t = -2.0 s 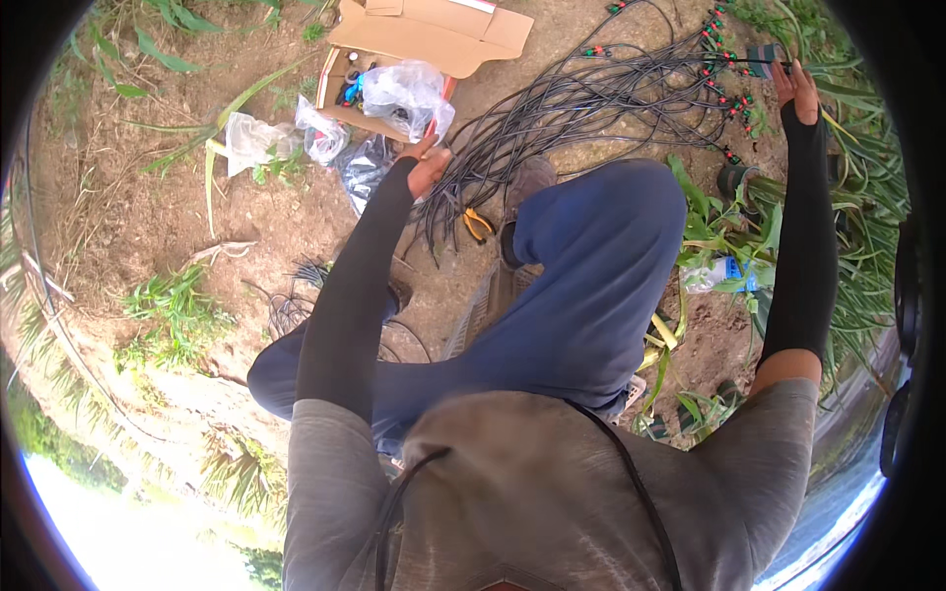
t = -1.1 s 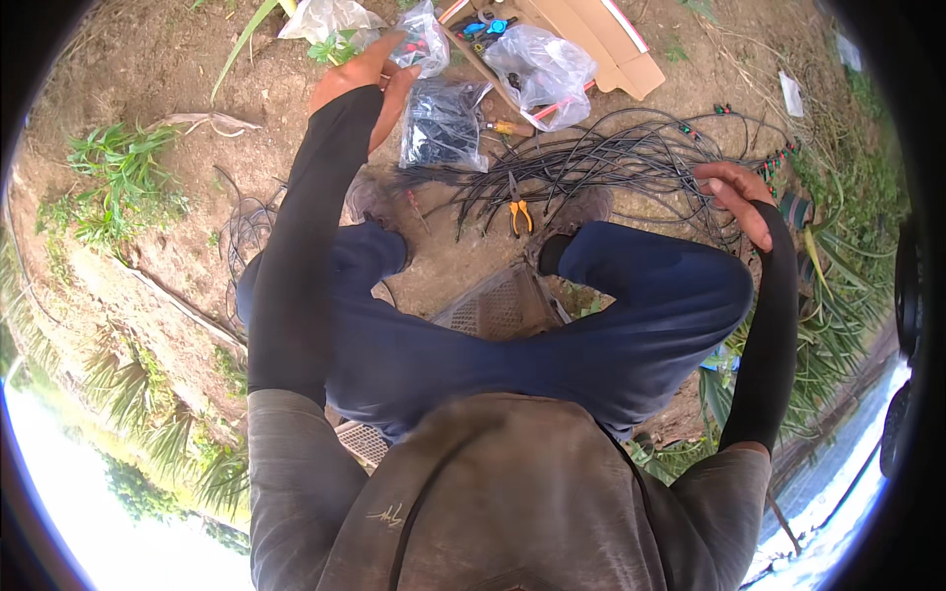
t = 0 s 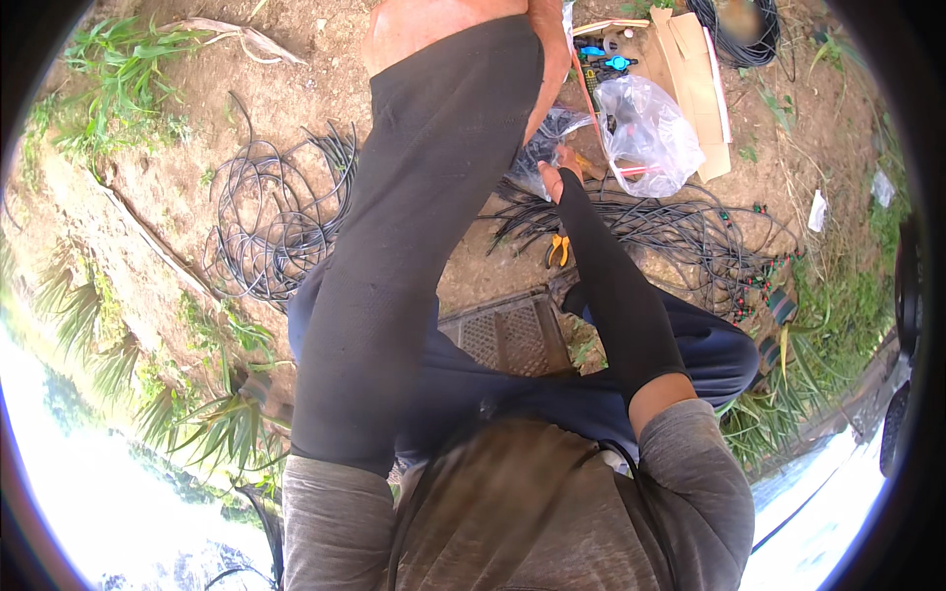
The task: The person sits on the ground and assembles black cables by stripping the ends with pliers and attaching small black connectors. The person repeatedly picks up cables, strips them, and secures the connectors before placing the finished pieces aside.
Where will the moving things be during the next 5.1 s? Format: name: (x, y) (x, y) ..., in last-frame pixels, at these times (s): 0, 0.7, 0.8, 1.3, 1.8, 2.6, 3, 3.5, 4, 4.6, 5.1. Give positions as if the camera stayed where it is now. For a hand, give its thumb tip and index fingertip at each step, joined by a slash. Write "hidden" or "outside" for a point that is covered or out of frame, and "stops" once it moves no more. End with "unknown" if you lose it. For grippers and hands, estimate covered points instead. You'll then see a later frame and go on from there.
thin black cable: hidden hidden hidden hidden hidden hidden (401, 273) (401, 273) (401, 273) (408, 260) (373, 258)
left hand: (545, 1)/outside (559, 39)/(542, 24) (556, 42)/(543, 26) (578, 86)/(567, 71) (642, 61)/(635, 59) (314, 58)/(303, 54) (354, 280)/(345, 261) (348, 272)/(350, 275) (294, 315)/(295, 321) (384, 246)/(387, 242) (350, 252)/(356, 251)
right hand: (541, 161)/(558, 147) (617, 135)/(616, 129) (614, 128)/(608, 118) (618, 131)/(614, 117) (643, 134)/(639, 122) (570, 352)/(569, 350) (579, 356)/(581, 351) (583, 351)/(583, 343) (580, 338)/(578, 327) (585, 349)/(583, 341) (564, 348)/(561, 343)

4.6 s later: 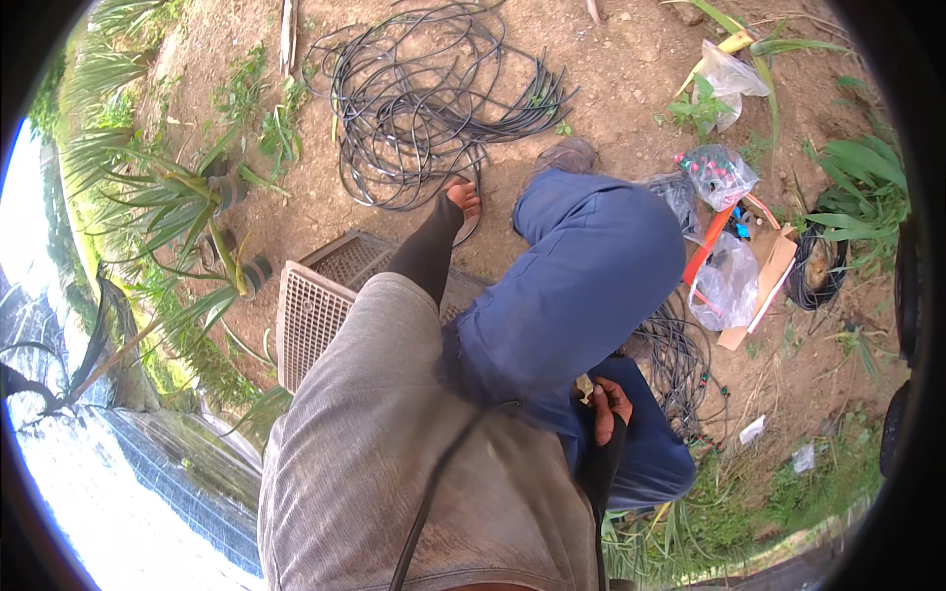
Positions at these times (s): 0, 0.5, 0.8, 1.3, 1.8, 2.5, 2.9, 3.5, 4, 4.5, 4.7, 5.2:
thin black cable: (477, 211) (462, 183) (416, 161) (319, 36) (576, 401) (558, 362) (554, 482) (573, 449) (583, 452) (581, 324) (580, 339) (638, 369)
small green-tipped nozzle: (584, 387) hidden hidden hidden hidden hidden hidden hidden hidden (698, 513) (695, 520) hidden
left hand: (470, 183)/(471, 183) (447, 160)/(451, 164) (389, 137)/(391, 140) outside (597, 407)/(604, 407) (277, 34)/(265, 38) (682, 517)/(706, 489) (633, 490)/(649, 500) (624, 467)/(633, 468) (574, 401)/(586, 397) (485, 276)/(502, 269) (454, 350)/(580, 338)
right hand: (597, 387)/(596, 381) (587, 374)/(587, 369) (571, 394)/(573, 388) (598, 392)/(595, 384) (680, 425)/(679, 417) (685, 491)/(686, 484) (586, 446)/(596, 443) (613, 444)/(626, 443) (636, 475)/(644, 477) (694, 517)/(693, 505) (699, 522)/(697, 513) (721, 467)/(720, 452)

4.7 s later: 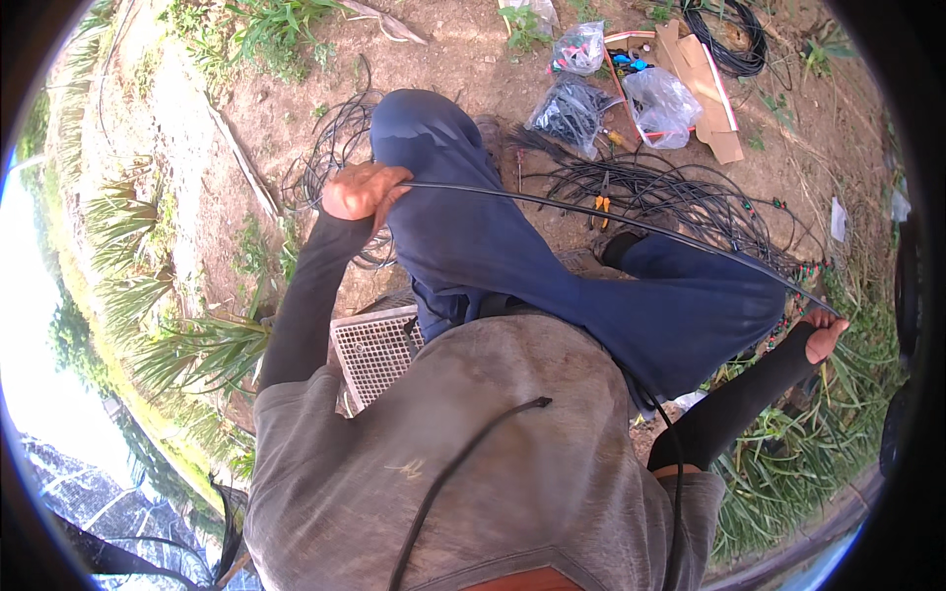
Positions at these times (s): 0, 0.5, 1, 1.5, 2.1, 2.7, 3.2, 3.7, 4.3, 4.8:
thin black cable: (517, 197) (504, 141) (502, 130) (523, 136) (537, 135) (520, 138) (525, 141) (523, 142) (514, 173) (514, 173)
small black connector: hidden hidden hidden hidden hidden (614, 251) (608, 234) (603, 248) (594, 260) (592, 264)
left hand: (399, 191)/(401, 177) (306, 154)/(328, 106) (534, 129)/(548, 111) (554, 161)/(561, 159) (578, 206)/(591, 189) (582, 236)/(595, 230) (583, 238)/(591, 230) (576, 251)/(587, 243) (571, 259)/(587, 249) (564, 266)/(587, 256)
right hand: (846, 316)/(839, 311) (802, 230)/(790, 222) (549, 222)/(559, 188) (563, 214)/(565, 192) (607, 232)/(600, 203) (628, 234)/(617, 232) (615, 244)/(618, 238) (615, 259)/(616, 253) (602, 271)/(604, 267) (602, 269)/(601, 271)

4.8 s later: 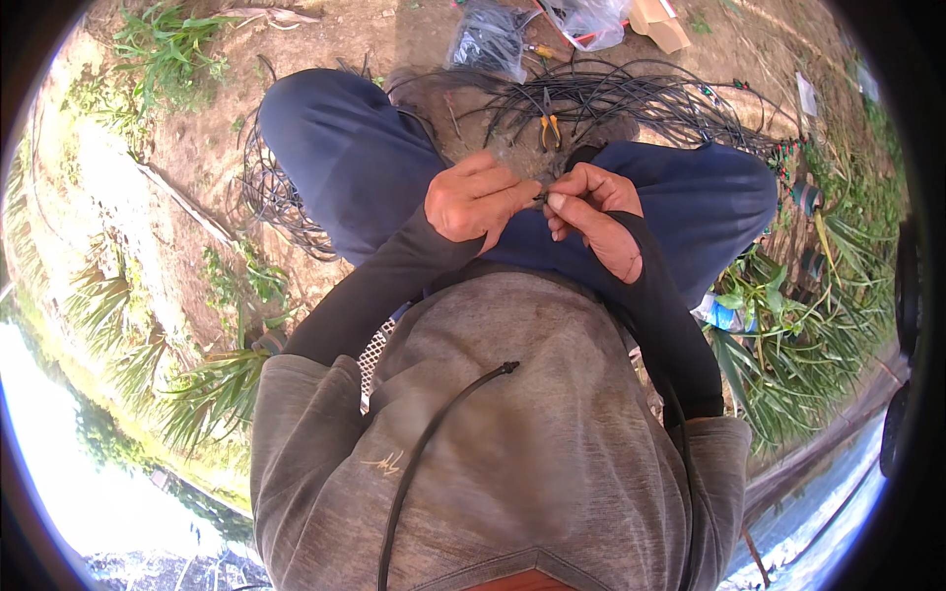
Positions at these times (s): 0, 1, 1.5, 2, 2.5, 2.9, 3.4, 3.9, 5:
yellow-handled pliers: (548, 126) (548, 132) (542, 131) (583, 57) (596, 114) (574, 153) (569, 171) (562, 180) (569, 246)
thin black cable: (421, 121) outside outside (500, 26) (516, 65) (506, 96) (453, 70) (444, 69) (430, 125)
small black connector: (542, 197) outside outside outside (537, 52) (530, 84) (529, 108) (528, 123) (550, 201)
left hand: (511, 206)/(533, 189) outside outside outside/(512, 11) (519, 51)/(534, 73) (514, 91)/(526, 108) (509, 120)/(521, 132) (511, 125)/(522, 144) (533, 205)/(536, 215)
right hand: (555, 199)/(555, 201) (560, 144)/(563, 142) (541, 145)/(551, 146) (593, 86)/(579, 71) (588, 164)/(573, 118) (576, 198)/(560, 153) (572, 213)/(577, 208) (561, 227)/(555, 195) (558, 276)/(557, 233)

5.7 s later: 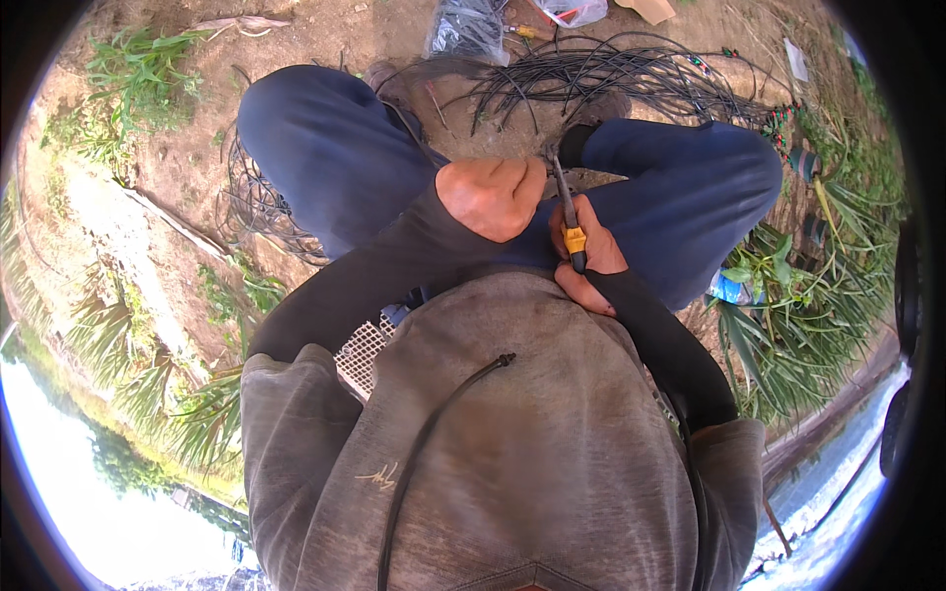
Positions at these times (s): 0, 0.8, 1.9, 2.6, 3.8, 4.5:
small black connector: (553, 160) (543, 188) (566, 164) (557, 170) (559, 167) (568, 155)
left hand: (528, 186)/(530, 174) (526, 195)/(524, 216) (532, 174)/(538, 160) (548, 162)/(534, 199) (533, 177)/(540, 170) (549, 163)/(548, 166)

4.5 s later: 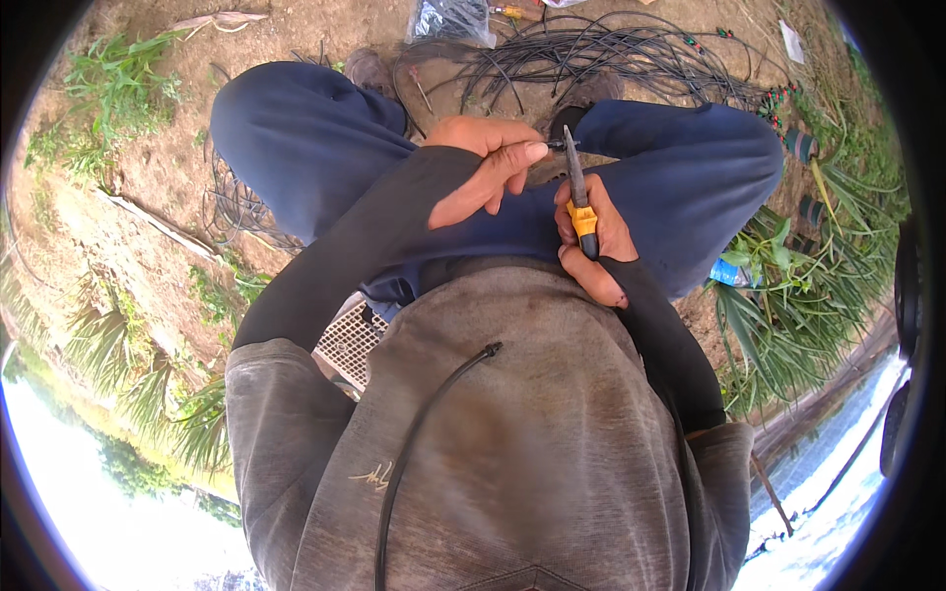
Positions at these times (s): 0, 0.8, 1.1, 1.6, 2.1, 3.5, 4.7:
yellow-handled pliers: (582, 213) (572, 231) (580, 212) (575, 208) (570, 216) (596, 153) (504, 123)
thin black cable: (409, 115) (403, 128) (403, 124) (404, 115) (406, 122) (420, 45) (272, 7)
small black connector: (562, 143) (547, 170) (566, 146) (564, 136) (555, 147) hidden hidden
left hand: (542, 154)/(541, 156) (524, 180)/(517, 179) (544, 152)/(543, 141) (545, 141)/(540, 137) (544, 140)/(539, 166) (520, 39)/(530, 67) unknown
right hand: (568, 251)/(561, 205) (567, 266)/(557, 221) (563, 261)/(553, 208) (556, 254)/(552, 205) (558, 249)/(555, 204) (578, 197)/(569, 126) (525, 125)/(512, 115)

